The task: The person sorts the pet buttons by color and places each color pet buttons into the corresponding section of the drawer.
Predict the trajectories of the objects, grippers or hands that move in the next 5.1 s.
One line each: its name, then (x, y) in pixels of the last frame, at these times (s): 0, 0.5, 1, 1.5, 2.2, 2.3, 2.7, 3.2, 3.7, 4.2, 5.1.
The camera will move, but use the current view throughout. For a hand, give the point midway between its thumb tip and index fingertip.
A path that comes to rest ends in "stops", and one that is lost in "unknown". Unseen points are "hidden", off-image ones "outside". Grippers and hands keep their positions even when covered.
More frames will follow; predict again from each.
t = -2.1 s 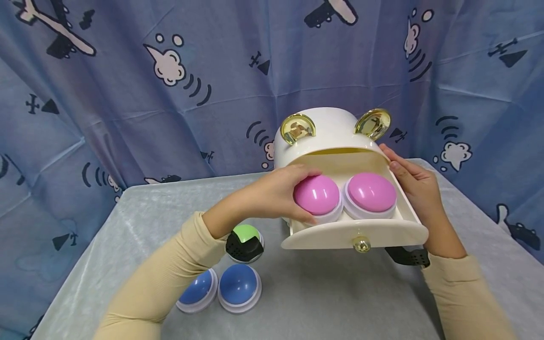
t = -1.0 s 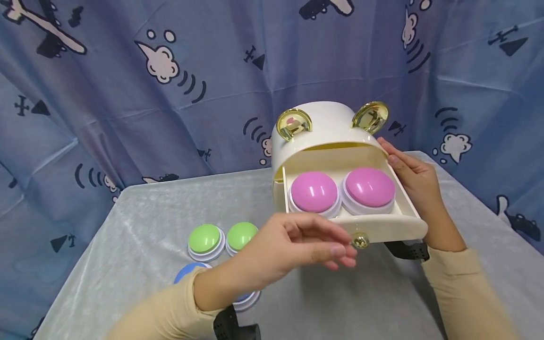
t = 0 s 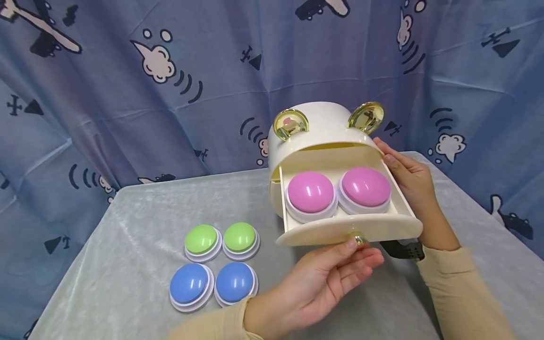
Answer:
cream arched drawer with gold knob: (345, 210) (345, 205) (344, 194) (339, 184) (334, 175) (333, 173) (332, 170) (331, 167) stops
left hand: (374, 240) (369, 231) (363, 215) (356, 200) (350, 184) (349, 183) (347, 177) (345, 173) stops

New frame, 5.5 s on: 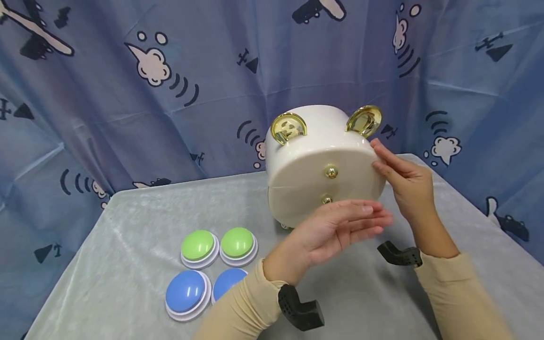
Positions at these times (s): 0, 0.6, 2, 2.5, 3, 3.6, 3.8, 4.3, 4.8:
left hand: (387, 211) (409, 289) (337, 201) (337, 200) (338, 201) (339, 205) (340, 207) (340, 208) (342, 211)

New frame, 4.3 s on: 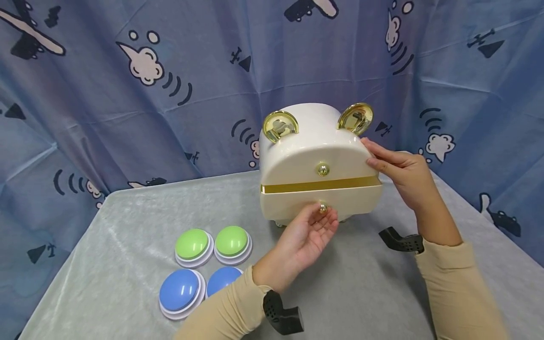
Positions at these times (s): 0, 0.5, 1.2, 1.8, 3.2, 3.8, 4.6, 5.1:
cream rectangular drawer with gold knob: (321, 201) (322, 202) (322, 203) (323, 206) (325, 209) (325, 209) (326, 212) (329, 218)
left hand: (333, 205) (334, 209) (334, 210) (337, 217) (338, 225) (340, 226) (341, 232) (344, 243)

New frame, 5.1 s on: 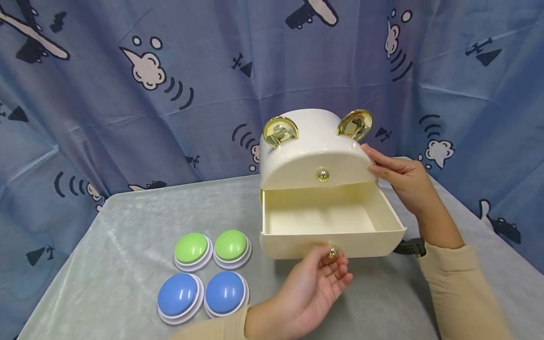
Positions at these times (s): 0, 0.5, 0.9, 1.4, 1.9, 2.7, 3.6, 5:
cream rectangular drawer with gold knob: (329, 223) (331, 227) (335, 232) stops
left hand: (344, 248) (348, 257) (355, 265) (358, 271) unknown

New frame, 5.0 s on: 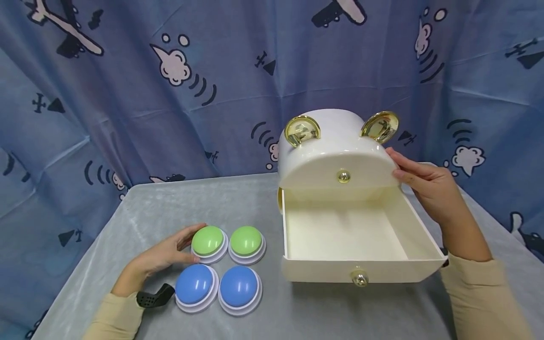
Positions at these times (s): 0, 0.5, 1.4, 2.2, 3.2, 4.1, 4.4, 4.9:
green pet button: (208, 243) (208, 244) (205, 236) (242, 193) (346, 196) (390, 218) (386, 225) (381, 227)
left hand: (212, 240) (216, 239) (214, 232) (250, 192) (356, 195) (396, 217) (396, 224) (391, 228)

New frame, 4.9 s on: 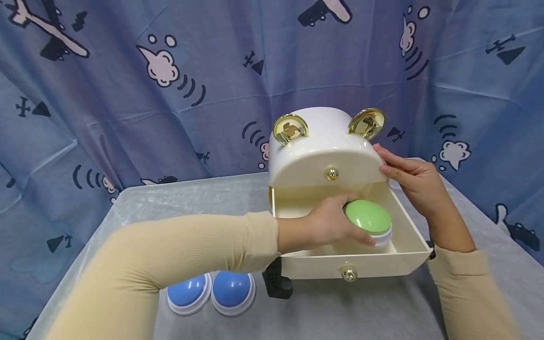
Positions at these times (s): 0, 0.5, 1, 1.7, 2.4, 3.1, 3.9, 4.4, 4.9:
left hand: (379, 223) (378, 226) (377, 225) (377, 227) (347, 209) (248, 208) (247, 227) (250, 237) (251, 239)

